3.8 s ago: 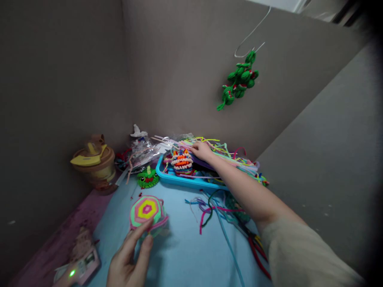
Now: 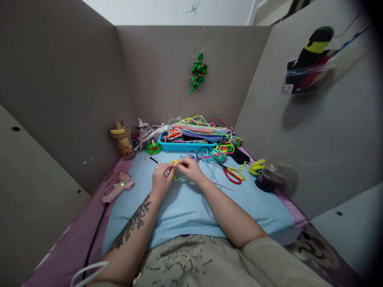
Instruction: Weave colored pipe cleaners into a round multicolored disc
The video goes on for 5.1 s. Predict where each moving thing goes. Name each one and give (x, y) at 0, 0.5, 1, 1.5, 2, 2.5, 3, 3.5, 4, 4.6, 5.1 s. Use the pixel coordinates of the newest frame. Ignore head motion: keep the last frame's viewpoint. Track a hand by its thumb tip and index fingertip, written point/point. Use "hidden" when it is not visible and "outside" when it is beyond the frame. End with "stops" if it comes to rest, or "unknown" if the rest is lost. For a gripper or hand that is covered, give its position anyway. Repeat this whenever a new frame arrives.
pale pink pipe cleaner: (209, 181) (209, 181) (208, 181) (209, 182) (211, 182) (212, 182) (212, 183) (215, 183) (218, 183) hidden hidden
right hand: (178, 165)/(176, 167) (177, 166)/(177, 166) (175, 168)/(176, 166) (177, 166)/(176, 166) (177, 167)/(175, 169) (177, 168)/(175, 170) (179, 165)/(178, 166) (179, 167)/(181, 170) stops

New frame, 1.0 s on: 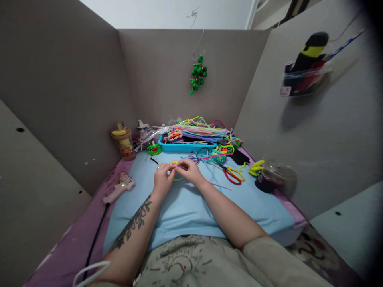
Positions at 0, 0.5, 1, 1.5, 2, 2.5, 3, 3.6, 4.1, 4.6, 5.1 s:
pale pink pipe cleaner: (209, 182) (210, 182) (212, 183) (213, 183) (213, 183) (215, 183) (218, 184) hidden hidden hidden hidden
right hand: (176, 168)/(176, 166) (178, 167)/(176, 167) (178, 168)/(176, 170) (178, 169)/(176, 171) (179, 166)/(179, 167) (180, 168)/(182, 170) (180, 170)/(183, 172) (180, 170)/(181, 173) (181, 171)/(182, 172) (181, 167)/(180, 168) (182, 170)/(180, 171)

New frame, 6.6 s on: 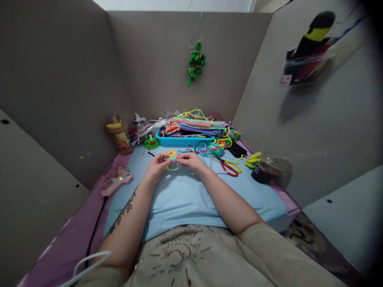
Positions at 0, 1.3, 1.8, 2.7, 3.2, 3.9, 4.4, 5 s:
round multicolored pipe cleaner disc: (172, 155) (156, 150) (160, 152) (168, 154) (166, 152) (156, 148) (150, 149) (168, 153)
pale pink pipe cleaner: (182, 156) (181, 148) (186, 141) (166, 171) (170, 169) (166, 160) (158, 171) (162, 178)
left hand: (172, 161)/(169, 157) (162, 154)/(156, 150) (166, 156)/(161, 152) (171, 161)/(167, 155) (171, 161)/(170, 158) (164, 156)/(160, 152) (159, 153)/(152, 150) (173, 161)/(168, 156)
right hand: (178, 161)/(177, 161) (192, 151)/(189, 151) (194, 143)/(193, 143) (173, 166)/(175, 167) (170, 166)/(172, 161) (168, 174)/(164, 164) (173, 166)/(169, 168) (177, 157)/(173, 159)

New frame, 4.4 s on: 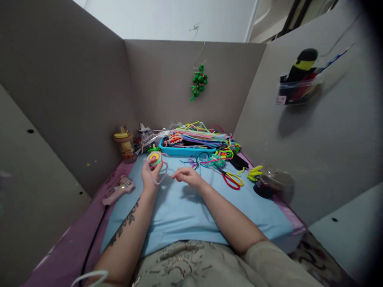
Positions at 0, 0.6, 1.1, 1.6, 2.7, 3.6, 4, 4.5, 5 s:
round multicolored pipe cleaner disc: (154, 159) (172, 163) (166, 161) (167, 161) (168, 163) (164, 161) (166, 161) (168, 161) (169, 162)
pale pink pipe cleaner: (160, 180) (165, 188) (168, 179) (181, 179) (180, 191) (197, 160) (180, 149) (165, 161) (178, 145)
left hand: (163, 163)/(156, 160) (176, 171)/(172, 166) (172, 167)/(166, 164) (172, 168)/(169, 165) (173, 169)/(170, 162) (170, 166)/(167, 163) (172, 168)/(169, 160) (175, 170)/(173, 166) (175, 170)/(172, 166)
right hand: (176, 176)/(172, 178) (180, 168)/(177, 169) (176, 170)/(172, 167) (176, 169)/(174, 166) (179, 169)/(176, 166) (196, 157)/(198, 159) (174, 172)/(176, 164) (180, 166)/(178, 167) (178, 168)/(177, 168)

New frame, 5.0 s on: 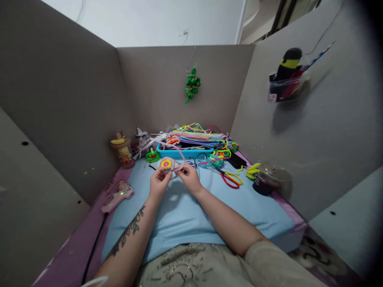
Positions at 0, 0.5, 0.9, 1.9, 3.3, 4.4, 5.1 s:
round multicolored pipe cleaner disc: (167, 165) (169, 165) (169, 164) (172, 169) (174, 162) (180, 159) (179, 158)
pale pink pipe cleaner: (175, 147) (159, 150) (166, 143) (179, 143) (185, 141) (196, 138) (193, 140)
right hand: (176, 170)/(175, 171) (177, 169)/(177, 173) (178, 168)/(176, 172) (178, 171)/(180, 171) (182, 164)/(185, 165) (187, 162)/(191, 165) (187, 162)/(191, 165)

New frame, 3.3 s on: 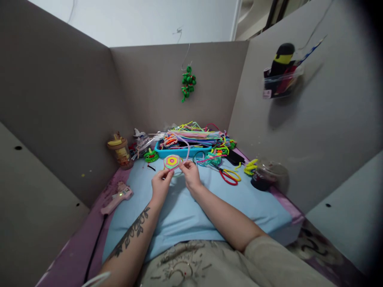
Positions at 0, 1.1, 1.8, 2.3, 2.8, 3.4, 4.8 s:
pale pink pipe cleaner: (182, 140) (193, 137) (191, 139) (189, 139) (187, 142) (190, 138) (181, 142)
left hand: (173, 172)/(173, 172) (175, 176)/(175, 170) (172, 172)/(172, 170) (171, 174)/(173, 168) (171, 176)/(171, 170) (166, 168)/(161, 166) (174, 171)/(171, 167)

